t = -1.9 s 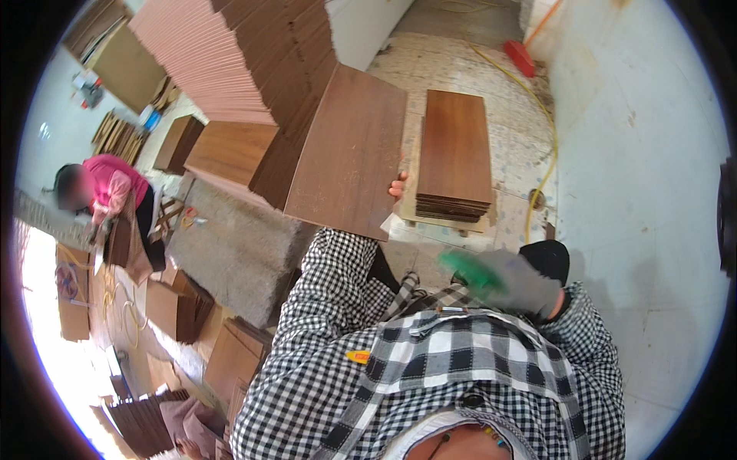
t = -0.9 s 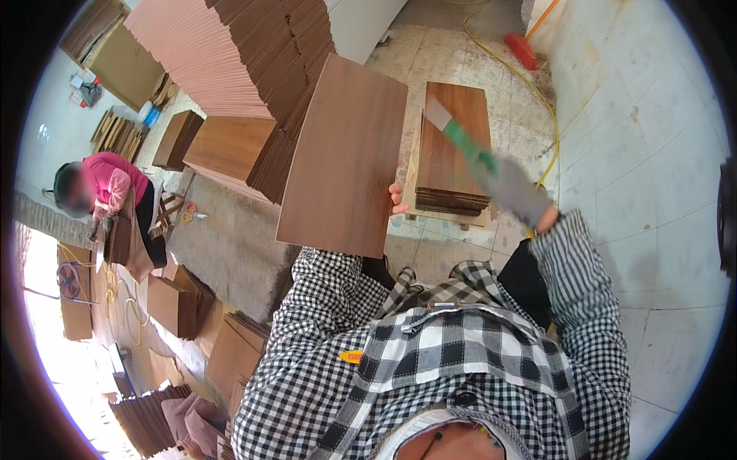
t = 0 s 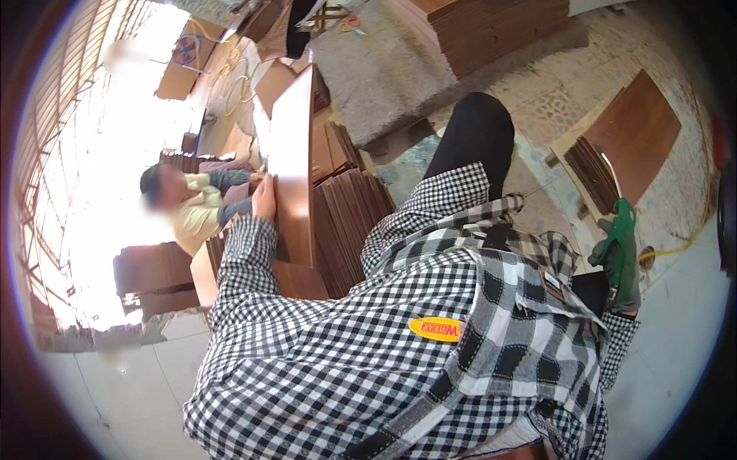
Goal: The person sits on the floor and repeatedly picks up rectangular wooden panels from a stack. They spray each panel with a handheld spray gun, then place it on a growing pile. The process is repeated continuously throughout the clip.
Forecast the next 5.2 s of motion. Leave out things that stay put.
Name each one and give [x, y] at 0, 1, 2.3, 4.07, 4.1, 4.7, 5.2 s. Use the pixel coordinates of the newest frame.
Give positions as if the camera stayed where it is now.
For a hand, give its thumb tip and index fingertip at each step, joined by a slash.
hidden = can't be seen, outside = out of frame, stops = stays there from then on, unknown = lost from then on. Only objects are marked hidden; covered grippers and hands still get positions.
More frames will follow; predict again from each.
green air spray gun: [622, 221] [628, 240] [616, 166] [660, 290] [658, 279] [593, 230] [617, 151]
brown rectangular wooden panel: [632, 135] [632, 135] [638, 145] [600, 93] [583, 72] [552, 53] [550, 58]
left hand: [270, 172]/[276, 173] [296, 187]/[296, 179] [591, 139]/[578, 142] [573, 102]/[580, 114] [572, 93]/[583, 109] [565, 66]/[589, 95] [551, 61]/[590, 105]
right hand: [633, 233]/[616, 211] [624, 250]/[606, 240] [623, 172]/[625, 175] [628, 296]/[631, 277] [632, 286]/[635, 266] [590, 233]/[600, 217] [629, 178]/[627, 162]

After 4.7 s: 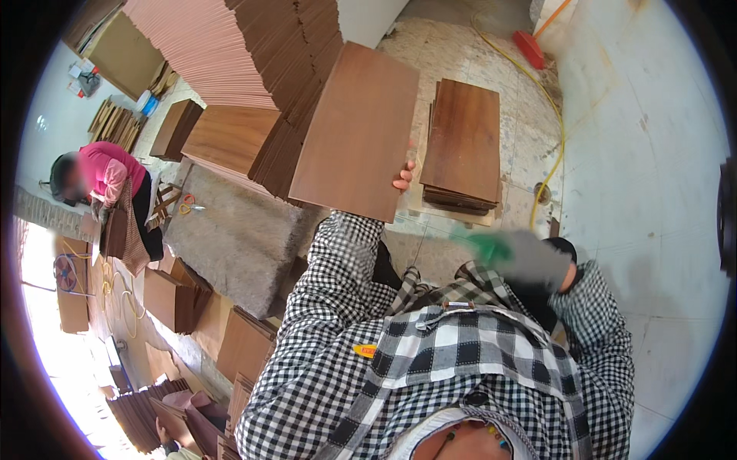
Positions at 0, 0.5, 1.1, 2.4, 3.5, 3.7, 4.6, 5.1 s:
green air spray gun: [484, 244] [457, 176] [510, 182] [485, 236] [497, 162] [469, 186] [414, 253] [480, 188]
brown rectangular wooden panel: [357, 132] [367, 139] [215, 317] hidden hidden hidden hidden hidden
brown rectangular wooden panel: [464, 139] [464, 139] [464, 139] [464, 139] [455, 177] [450, 180] [349, 137] [352, 141]
left hand: [375, 140]/[406, 146] [362, 151]/[413, 159] [195, 312]/[211, 291] [240, 370]/[230, 361] [418, 224]/[412, 201] [409, 194]/[399, 183] [373, 149]/[402, 149] [364, 144]/[403, 151]
right hand: [483, 249]/[481, 228] [481, 187]/[470, 174] [518, 180]/[492, 180] [496, 250]/[484, 247] [483, 184]/[484, 170] [480, 184]/[476, 162] [435, 262]/[422, 221] [481, 209]/[483, 207]

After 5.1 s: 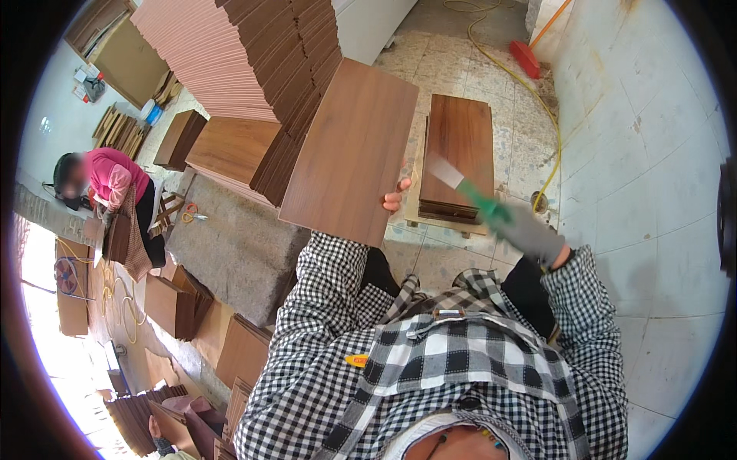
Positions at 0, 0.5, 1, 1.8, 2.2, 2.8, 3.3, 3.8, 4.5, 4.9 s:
green air spray gun: [477, 198] [494, 123] [518, 189] [506, 189] [511, 198] [517, 242] [494, 193] [481, 218] [498, 258] [526, 224]
brown rectangular wooden panel: [351, 153] [366, 154] [205, 306] [245, 428] [245, 428] hidden hidden hidden hidden hidden
brown rectangular wooden panel: [458, 148] [458, 148] [458, 148] [458, 148] [458, 148] [459, 152] [463, 153] [462, 177] [454, 190] [386, 131]
left hand: [364, 155]/[401, 163] [371, 178]/[408, 182] [209, 312]/[220, 303] [290, 408]/[265, 396] [321, 389]/[325, 380] [432, 182]/[412, 180] [427, 188]/[420, 199] [413, 212]/[407, 218] [412, 193]/[409, 184] [388, 158]/[416, 167]
right hand: [477, 218]/[480, 216] [477, 163]/[461, 158] [529, 184]/[504, 181] [514, 190]/[488, 198] [522, 204]/[497, 210] [514, 245]/[515, 247] [494, 202]/[498, 208] [478, 225]/[481, 235] [507, 261]/[504, 263] [524, 249]/[516, 229]

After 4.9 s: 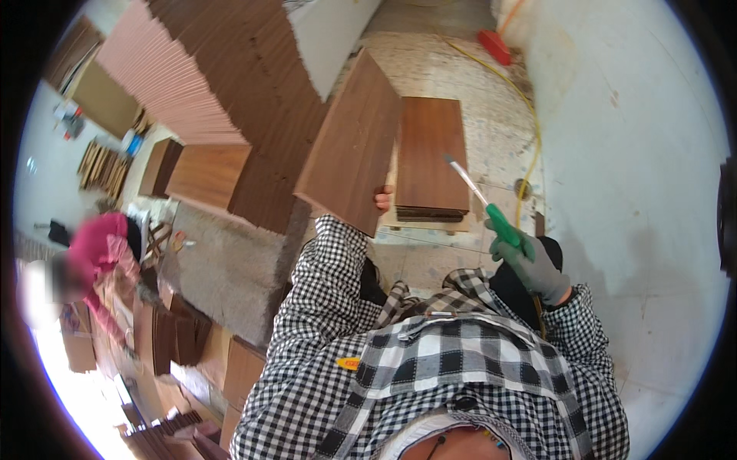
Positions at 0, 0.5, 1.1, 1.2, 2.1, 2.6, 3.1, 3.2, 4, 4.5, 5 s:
green air spray gun: [500, 222] [426, 278] [424, 191] [426, 208] [471, 183] [482, 189] [441, 261] [490, 217] [448, 235] [457, 232] [516, 200]
brown rectangular wooden panel: [352, 144] [337, 164] [322, 169] [297, 176] [277, 450] hidden hidden hidden hidden hidden hidden
brown rectangular wooden panel: [432, 152] [432, 152] [432, 152] [432, 152] [432, 152] [432, 152] [432, 152] [432, 152] [427, 191] [416, 203] [349, 151]
left hand: [358, 170]/[386, 175] [347, 174]/[381, 175] [331, 190]/[371, 189] [309, 204]/[350, 200] outside [237, 396]/[227, 401] [319, 241]/[319, 231] [388, 194]/[385, 194] [405, 245]/[396, 248] [387, 209]/[380, 198] [359, 172]/[381, 169]
right hand: [499, 248]/[490, 227] [442, 268]/[432, 245] [452, 208]/[437, 210] [452, 217]/[434, 213] [474, 184]/[455, 181] [488, 194]/[465, 199] [451, 258]/[446, 246] [480, 232]/[485, 236] [455, 238]/[452, 220] [471, 236]/[471, 235] [507, 226]/[498, 218]

